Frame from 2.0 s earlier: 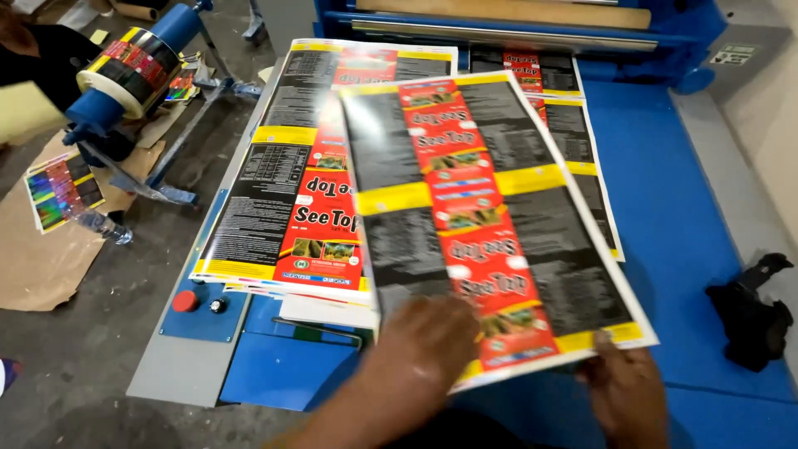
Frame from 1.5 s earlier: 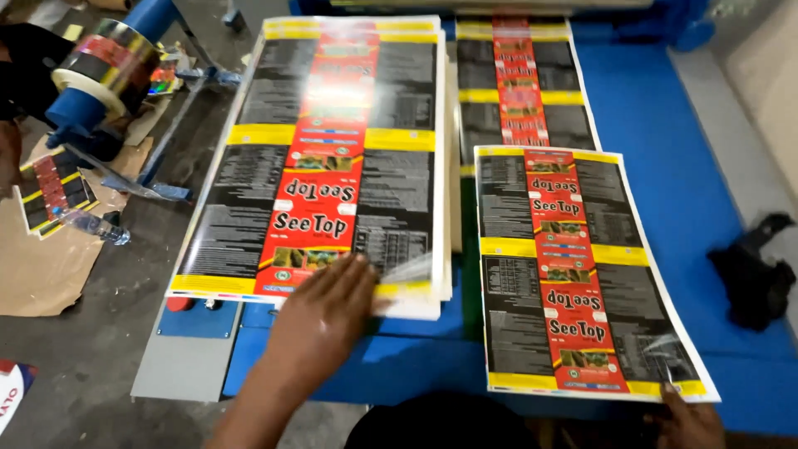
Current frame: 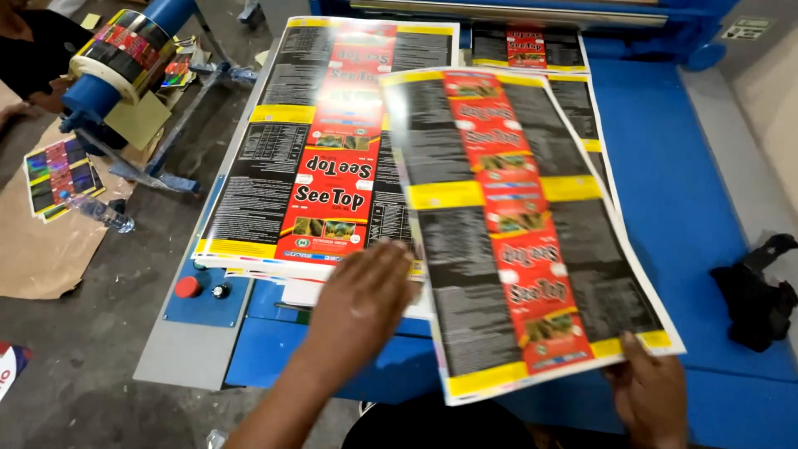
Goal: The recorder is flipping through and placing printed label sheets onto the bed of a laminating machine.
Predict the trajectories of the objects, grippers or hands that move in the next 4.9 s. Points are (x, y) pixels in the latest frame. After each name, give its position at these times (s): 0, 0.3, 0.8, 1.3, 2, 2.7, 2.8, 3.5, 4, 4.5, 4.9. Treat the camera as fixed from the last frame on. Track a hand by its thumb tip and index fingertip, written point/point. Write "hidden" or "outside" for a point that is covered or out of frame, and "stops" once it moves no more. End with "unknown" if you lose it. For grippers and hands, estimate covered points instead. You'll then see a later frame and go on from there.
printed SeeTop label sheet: (512, 192) (570, 241) (568, 247) (567, 79) (567, 79) (567, 79) (567, 79) (567, 79) hidden hidden hidden
printed SeeTop label sheet: (345, 122) (353, 124) (376, 133) (369, 144) (547, 219) (557, 253) (556, 243) (587, 86) stops
printed SeeTop label sheet: hidden hidden hidden hidden (343, 125) (375, 128) (378, 133) (414, 159) (552, 227) (560, 271) (550, 217)
printed SeeTop label sheet: hidden hidden hidden hidden hidden hidden hidden (288, 119) (288, 119) (367, 131) (367, 138)
left hand: (416, 297)/(411, 258) (391, 300)/(383, 261) (380, 278)/(383, 257) (401, 311)/(407, 286) (407, 301)/(383, 249) (389, 279)/(391, 263) (390, 285)/(392, 270) (490, 347)/(499, 314) (410, 307)/(387, 253) (375, 264)/(383, 242) (384, 285)/(389, 263)
right hand: (627, 333)/(622, 326) (660, 381)/(660, 371) (636, 375)/(634, 373) (610, 322)/(609, 308) (645, 362)/(646, 355) (643, 388)/(641, 384) (633, 372)/(632, 370) (535, 332)/(528, 310) (644, 364)/(647, 349) (651, 402)/(650, 404) (613, 323)/(609, 329)

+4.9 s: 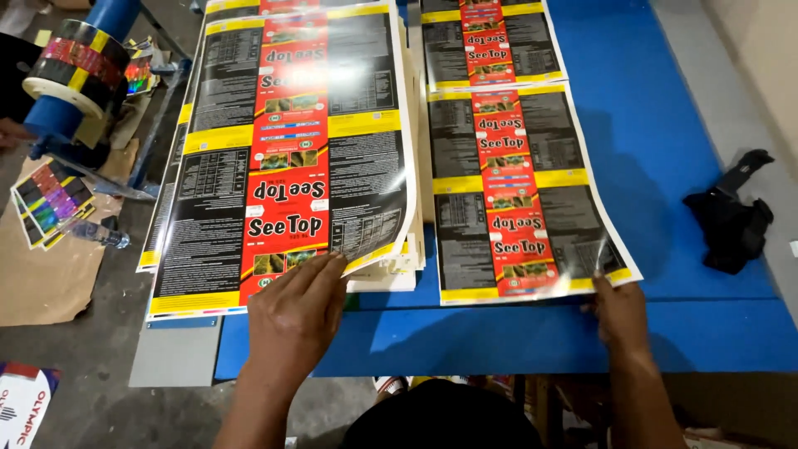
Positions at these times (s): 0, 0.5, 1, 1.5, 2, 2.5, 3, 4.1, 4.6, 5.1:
printed SeeTop label sheet: (509, 182) (527, 123) (527, 123) (527, 123) (527, 123) (527, 123) hidden hidden hidden hidden
printed SeeTop label sheet: (289, 132) (372, 159) (508, 203) (523, 244) (507, 180) (521, 174) (521, 174) (521, 174) hidden hidden
printed SeeTop label sheet: hidden (236, 137) (236, 137) (260, 144) (242, 146) (367, 192) (536, 233) (476, 72) stops
printed SeeTop label sheet: hidden hidden hidden hidden hidden (209, 151) (265, 132) (262, 154) (439, 153) (546, 217)
left hand: (339, 282)/(339, 259) (477, 338)/(476, 300) (352, 307)/(314, 262) (317, 273)/(317, 265) (315, 275)/(317, 256) (458, 371)/(455, 333) (341, 288)/(324, 254) (340, 300)/(338, 282) (287, 342)/(284, 350) (212, 286)/(194, 299)
right hand: (597, 277)/(595, 283) (507, 309)/(495, 295) (608, 330)/(605, 324) (622, 350)/(619, 350) (603, 282)/(602, 271) (514, 325)/(505, 306) (639, 357)/(638, 350) (593, 307)/(605, 290) (599, 292)/(596, 297) (670, 310)/(662, 306)

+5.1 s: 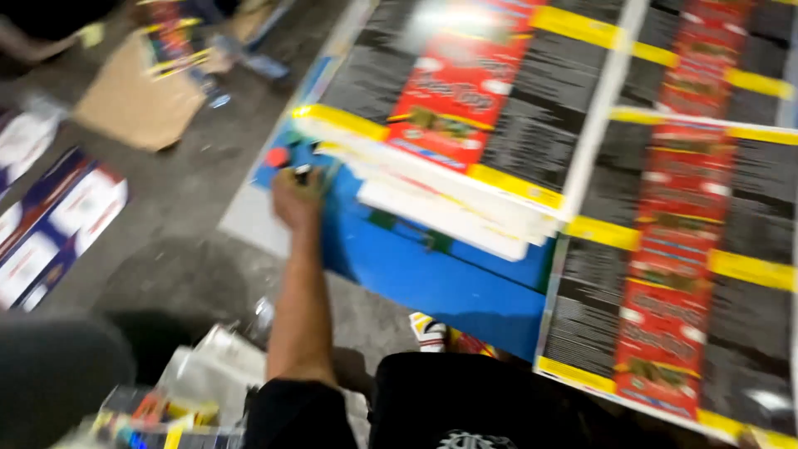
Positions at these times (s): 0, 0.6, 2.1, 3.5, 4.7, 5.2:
printed SeeTop label sheet: (673, 249) (661, 250) outside outside hidden hidden
printed SeeTop label sheet: (480, 31) (480, 31) (715, 218) outside stops
printed SeeTop label sheet: hidden hidden (517, 8) (679, 105) (787, 155) (787, 155)
printed SeeTop label sheet: hidden hidden hidden (515, 3) (536, 25) (671, 91)
left hand: (319, 170)/(300, 175) (306, 180)/(293, 181) (496, 245)/(486, 170) (616, 323)/(634, 283) (472, 203)/(495, 173) (623, 354)/(650, 305)
right hand: (759, 402)/(751, 394) (711, 419)/(709, 410) (708, 388)/(701, 381) (692, 324)/(684, 313) (697, 309)/(695, 297) (665, 314)/(655, 299)

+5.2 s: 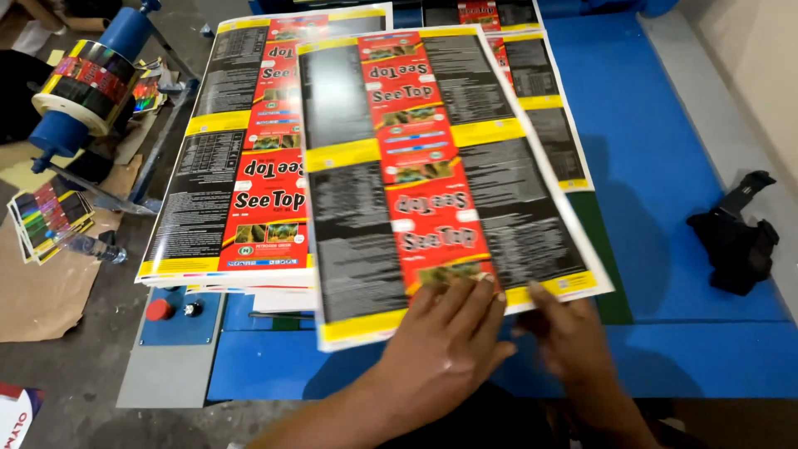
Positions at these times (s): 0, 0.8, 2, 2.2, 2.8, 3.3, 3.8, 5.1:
printed SeeTop label sheet: (416, 142) (521, 212) (496, 49) (496, 49) (496, 49) hidden hidden hidden
printed SeeTop label sheet: (274, 121) (293, 120) (497, 176) (535, 208) (513, 175) (515, 121) (515, 121) hidden
printed SeeTop label sheet: hidden hidden (285, 111) (285, 111) (298, 126) (368, 142) (509, 183) (534, 122)
printed SeeTop label sheet: hidden hidden hidden hidden hidden (238, 120) (238, 120) (386, 137)
left hand: (490, 345)/(487, 297) (335, 274)/(333, 246) (368, 269)/(347, 230) (359, 282)/(329, 237) (331, 264)/(336, 242) (464, 318)/(471, 281) (365, 272)/(340, 226) (477, 315)/(483, 277)
right hand: (536, 290)/(528, 279) (608, 323)/(607, 321) (606, 312)/(606, 301) (634, 336)/(635, 328) (597, 263)/(593, 261) (511, 309)/(501, 287) (617, 321)/(615, 309) (508, 298)/(498, 284)

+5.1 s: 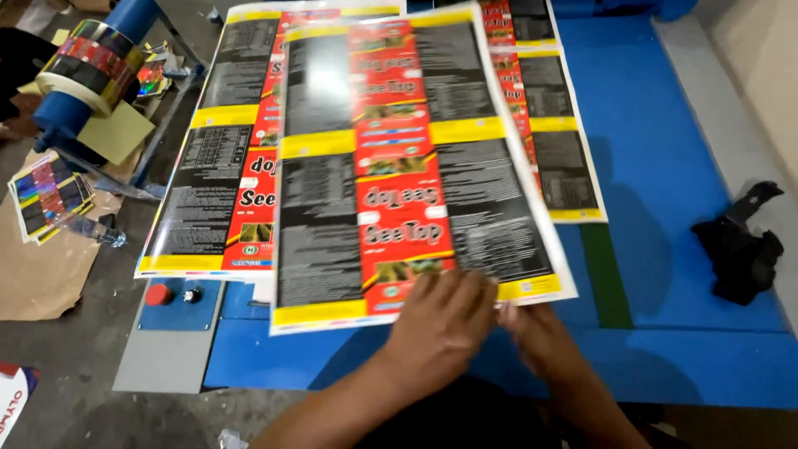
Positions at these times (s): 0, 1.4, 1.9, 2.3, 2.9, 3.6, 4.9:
printed SeeTop label sheet: (390, 137) (512, 158) (512, 158) (512, 158) (512, 158) hidden hidden
printed SeeTop label sheet: (252, 118) (300, 131) (430, 133) (531, 205) (515, 192) (541, 114) (541, 114)
printed SeeTop label sheet: hidden hidden (287, 109) (287, 109) (296, 122) (398, 140) (515, 161)
printed SeeTop label sheet: hidden hidden hidden hidden hidden (260, 112) (302, 124)
left hand: (479, 320)/(486, 282) (332, 279)/(334, 250) (487, 347)/(480, 283) (365, 300)/(331, 241) (329, 266)/(330, 243) (503, 339)/(498, 294) (337, 274)/(340, 245)
right hand: (509, 301)/(500, 286) (584, 270)/(583, 257) (535, 307)/(535, 280) (626, 335)/(625, 323) (592, 292)/(593, 289) (520, 297)/(509, 280) (587, 257)/(585, 249)

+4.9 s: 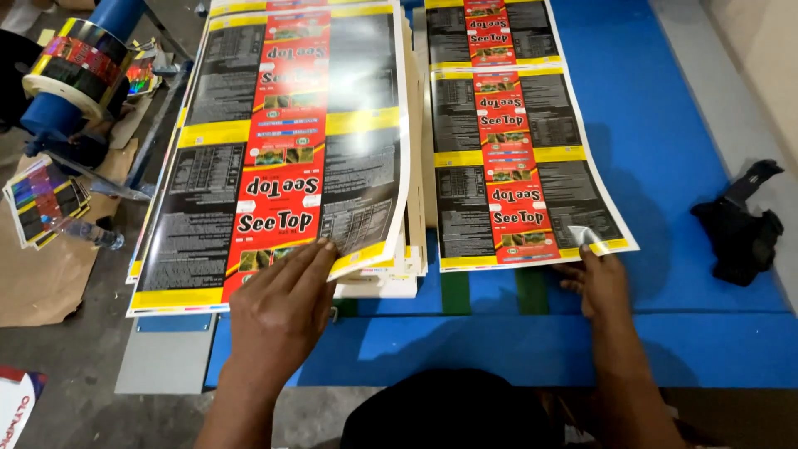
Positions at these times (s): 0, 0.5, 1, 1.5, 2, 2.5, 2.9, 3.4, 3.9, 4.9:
printed SeeTop label sheet: (509, 157) (493, 44) (493, 44) (493, 44) hidden hidden hidden hidden hidden hidden
printed SeeTop label sheet: (287, 128) (372, 140) (519, 189) (517, 195) (491, 33) (491, 33) (491, 33) (491, 33) hidden hidden
printed SeeTop label sheet: hidden (235, 119) (279, 113) (284, 126) (287, 125) (445, 127) (544, 204) (511, 181) (491, 126) (491, 126)
printed SeeTop label sheet: hidden hidden hidden hidden (380, 182) (380, 182) (281, 115) (283, 123) (299, 136) (540, 224)
printed SeeTop label sheet: hidden hidden hidden hidden hidden hidden hidden hidden (165, 175) (272, 129)
left hand: (328, 279)/(330, 249) (493, 332)/(486, 281) (361, 293)/(330, 236) (330, 296)/(332, 256) (304, 266)/(305, 234) (460, 329)/(453, 283) (322, 289)/(326, 251) (323, 278)/(326, 253) (383, 301)/(388, 263) (341, 291)/(330, 253)
right hand: (584, 252)/(582, 244) (510, 300)/(499, 275) (625, 325)/(622, 314) (608, 309)/(606, 303) (566, 274)/(568, 257) (544, 284)/(538, 277) (633, 334)/(627, 331) (589, 289)/(581, 288) (548, 278)/(543, 263) (647, 349)/(649, 332)

